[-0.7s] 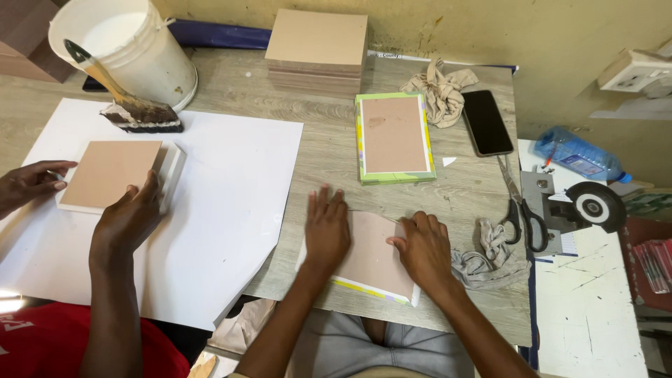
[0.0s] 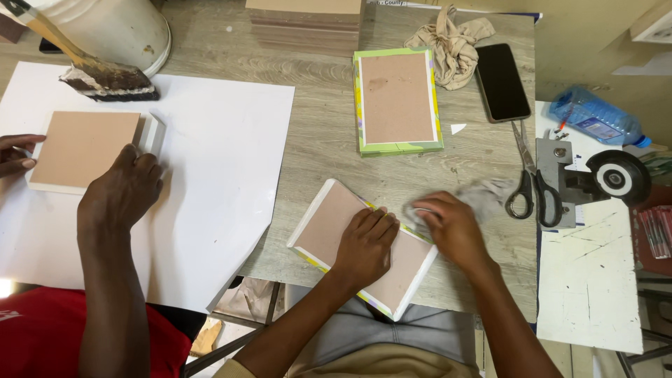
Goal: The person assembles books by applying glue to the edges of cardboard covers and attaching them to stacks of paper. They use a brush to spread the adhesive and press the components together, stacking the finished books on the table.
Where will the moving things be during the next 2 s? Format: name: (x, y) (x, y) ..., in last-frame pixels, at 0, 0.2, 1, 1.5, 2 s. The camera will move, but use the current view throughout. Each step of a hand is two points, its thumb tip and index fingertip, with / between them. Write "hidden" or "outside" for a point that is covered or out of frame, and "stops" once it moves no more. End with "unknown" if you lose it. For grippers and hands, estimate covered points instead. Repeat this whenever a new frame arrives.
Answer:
grey cloth rag: (470, 203) (443, 187) (478, 194) (454, 196) (456, 205)
left hand: (389, 235)/(399, 225) (387, 236)/(391, 232) (387, 237)/(393, 226) (376, 237)/(371, 205) (371, 231)/(360, 193)
right hand: (421, 216)/(416, 209) (411, 229)/(404, 236) (445, 215)/(436, 210) (403, 234)/(403, 241) (424, 245)/(415, 248)

